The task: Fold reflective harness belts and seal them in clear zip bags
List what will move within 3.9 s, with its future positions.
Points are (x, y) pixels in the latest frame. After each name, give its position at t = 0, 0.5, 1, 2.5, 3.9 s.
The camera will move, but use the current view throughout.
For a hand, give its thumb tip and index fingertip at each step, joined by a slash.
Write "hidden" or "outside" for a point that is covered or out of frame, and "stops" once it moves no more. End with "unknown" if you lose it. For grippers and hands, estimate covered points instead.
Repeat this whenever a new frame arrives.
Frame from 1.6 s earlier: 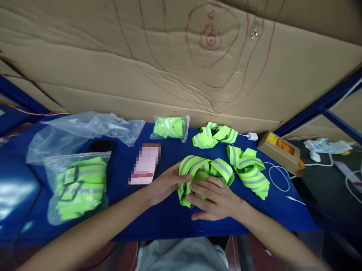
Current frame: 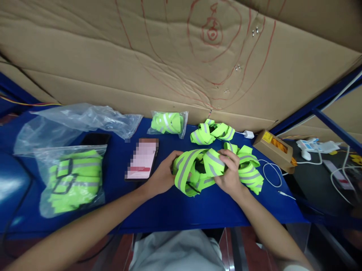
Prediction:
neon green reflective harness belt: (198, 170) (192, 168) (203, 179) (200, 170) (196, 180)
left hand: (191, 177)/(186, 160) (183, 169)/(180, 159) (185, 160)/(185, 175) (179, 160)/(178, 157) (188, 175)/(190, 177)
right hand: (213, 168)/(217, 158) (201, 179)/(206, 155) (222, 177)/(218, 177) (223, 162)/(226, 156) (196, 181)/(196, 169)

